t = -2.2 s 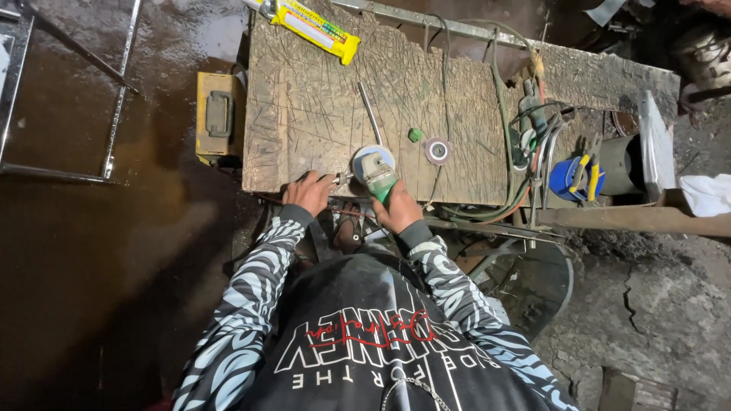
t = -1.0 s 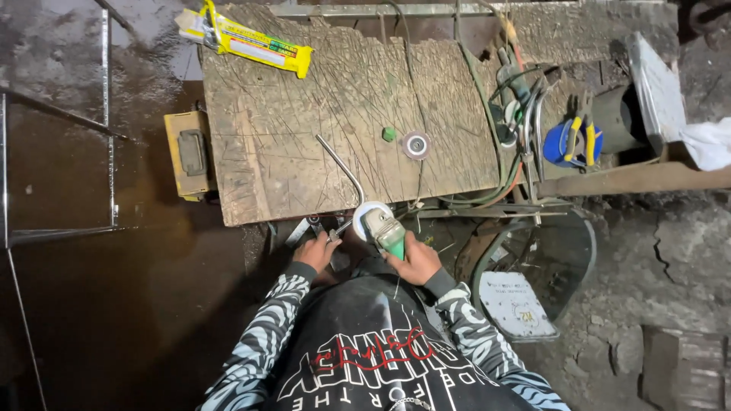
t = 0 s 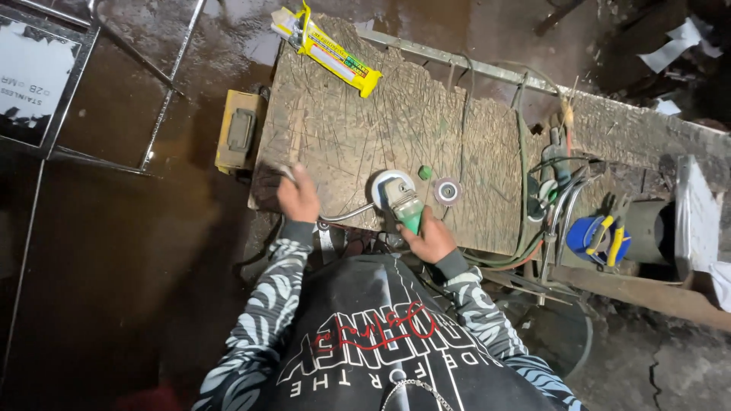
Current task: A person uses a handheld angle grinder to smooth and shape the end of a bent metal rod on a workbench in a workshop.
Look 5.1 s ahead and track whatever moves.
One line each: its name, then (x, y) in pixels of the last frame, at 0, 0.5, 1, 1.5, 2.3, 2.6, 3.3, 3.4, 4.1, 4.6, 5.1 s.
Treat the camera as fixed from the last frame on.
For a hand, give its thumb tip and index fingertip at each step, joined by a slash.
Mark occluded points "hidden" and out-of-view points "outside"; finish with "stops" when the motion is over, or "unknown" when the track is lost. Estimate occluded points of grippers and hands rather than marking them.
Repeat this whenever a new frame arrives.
green angle grinder: (407, 209) (389, 217) (367, 227) (360, 223) (375, 215) (368, 223) (355, 231) (355, 228) (394, 213) (479, 233) (483, 222)
bent metal rod: (324, 218) (340, 218) (340, 235) (335, 234) (324, 225) (323, 232) (323, 248) (323, 248) (324, 221) (319, 193) (334, 189)
left hand: (296, 167)/(304, 176) (322, 186)/(329, 206) (319, 195)/(326, 222) (312, 206)/(316, 233) (337, 239)/(330, 259) (347, 275)/(330, 288) (352, 289)/(332, 294) (353, 291)/(333, 294) (330, 233)/(323, 247) (264, 131)/(261, 144) (417, 187)/(424, 164)
right hand: (393, 228)/(417, 214) (382, 235)/(403, 221) (355, 244)/(382, 232) (349, 240)/(372, 231) (365, 237)/(389, 219) (360, 244)/(383, 225) (357, 249)/(367, 242) (356, 246)/(368, 238) (387, 234)/(413, 216) (467, 229)/(477, 222) (474, 219)/(482, 227)

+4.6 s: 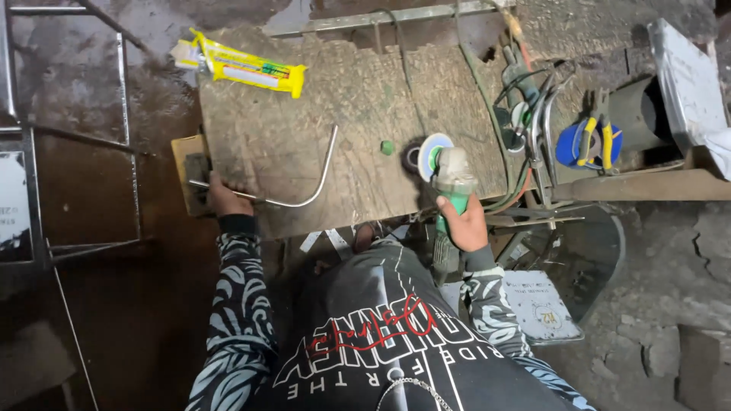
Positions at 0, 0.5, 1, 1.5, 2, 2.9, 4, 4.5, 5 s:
green angle grinder: (455, 194) (462, 176) (450, 160) (443, 154) (448, 158) (389, 188) (358, 198) (345, 202) (344, 217)
bent metal rod: (297, 205) (306, 199) (306, 199) (306, 199) (306, 199) (311, 213) (317, 219) (312, 235) (328, 246)
small green polishing compound block: (387, 147) (382, 143) (397, 139) (390, 137) (393, 155) stops
left hand: (219, 169)/(222, 183) (387, 165)/(385, 140) (393, 137)/(393, 136) (383, 136)/(384, 134) (393, 157)/(387, 152) (217, 198)/(247, 204) (300, 201)/(315, 219) (364, 259)/(357, 271) (375, 268)/(360, 278)
right hand: (441, 195)/(451, 183) (452, 177)/(465, 180) (439, 171)/(439, 170) (434, 165)/(434, 162) (434, 166)/(441, 168) (376, 207)/(395, 187) (351, 218)/(372, 201) (340, 222)/(360, 207) (343, 232)/(354, 220)

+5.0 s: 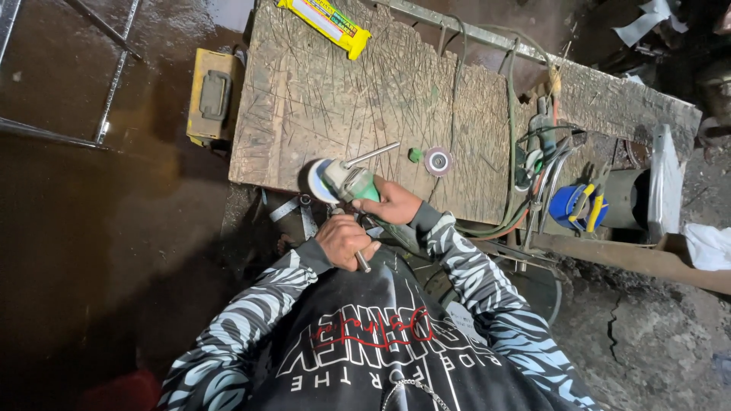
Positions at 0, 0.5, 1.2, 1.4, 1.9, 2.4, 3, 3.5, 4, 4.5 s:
green angle grinder: (358, 185) (360, 168) (389, 152) (370, 160) (362, 164) (402, 143) (387, 175) (390, 182) (387, 189) (412, 199)
bent metal rod: (335, 207) (325, 190) (323, 182) (342, 167) (347, 162) (347, 163) (353, 180) (337, 186) (346, 188) (319, 194)
left hand: (377, 242)/(357, 248) (376, 250)/(359, 251) (376, 209)/(357, 223) (367, 184)/(349, 200) (335, 146)/(322, 178) (337, 146)/(323, 174) (319, 170)/(328, 178) (307, 165)/(309, 191) (284, 126)/(293, 169) (264, 169)/(259, 145)
right hand: (353, 199)/(364, 192) (355, 187)/(375, 171) (373, 168)/(398, 160) (356, 178)/(379, 166) (353, 179)/(377, 167) (387, 157)/(410, 153) (378, 184)/(394, 184) (382, 191)/(401, 186) (380, 200)/(399, 192) (401, 209)/(423, 203)

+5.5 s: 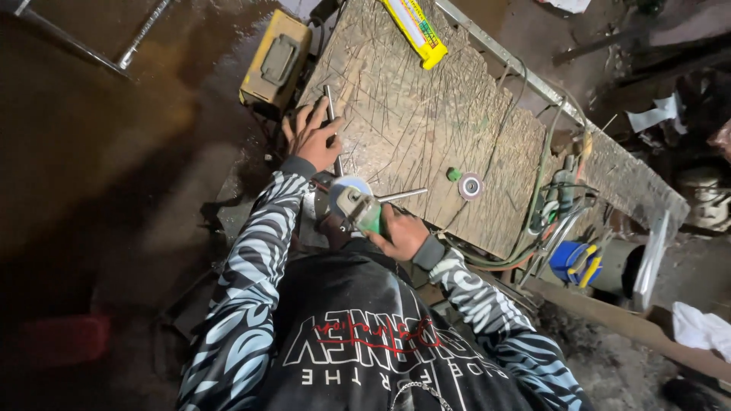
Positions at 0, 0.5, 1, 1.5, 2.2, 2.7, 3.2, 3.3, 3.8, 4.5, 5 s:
green angle grinder: (367, 215) (381, 217) (376, 186) (380, 192) (402, 208) (415, 219) (365, 207) (364, 203) (369, 196) stops
bent metal rod: (339, 175) (343, 185) (336, 157) (337, 163) (342, 188) (338, 185) (354, 201) (358, 205) (376, 224) (350, 212) (336, 207)
left hand: (337, 139)/(343, 122) (337, 139)/(344, 122) (335, 137)/(336, 109) (335, 137)/(335, 108) (338, 127)/(325, 96) (366, 85)/(362, 102) (385, 99)/(376, 125) (386, 100)/(374, 126) (384, 98)/(366, 126) (370, 99)/(350, 121) (366, 97)/(344, 126)
right hand: (367, 238)/(384, 215) (376, 239)/(395, 226) (371, 205)/(382, 195) (372, 209)/(380, 200) (396, 217)/(397, 213) (412, 238)/(419, 225) (367, 227)/(379, 208) (366, 224)/(377, 204) (368, 218)/(378, 196) stops

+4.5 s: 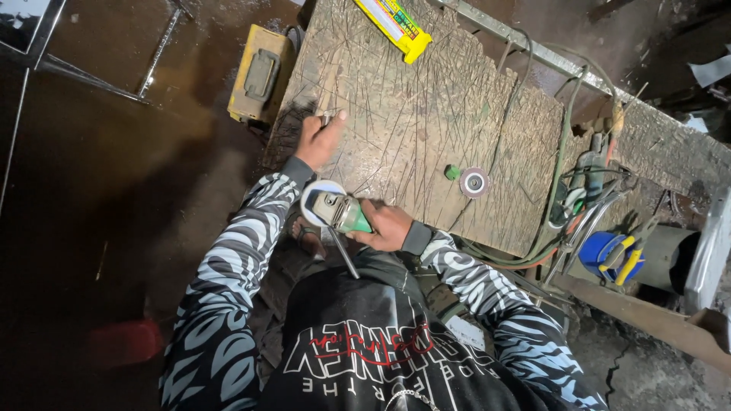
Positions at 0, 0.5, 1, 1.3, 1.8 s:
green angle grinder: (348, 215) (350, 211) (354, 208) (355, 201) (353, 200)
bent metal rod: (333, 231) (318, 228) (305, 215) (304, 209) (297, 201)
left hand: (342, 114)/(325, 138) (336, 112)/(317, 145) (330, 112)/(310, 141) (329, 112)/(309, 140) (325, 106)/(305, 134)
right hand: (350, 239)/(362, 211) (350, 236)/(360, 209) (355, 228)/(364, 206) (356, 223)/(366, 201) (351, 223)/(362, 198)

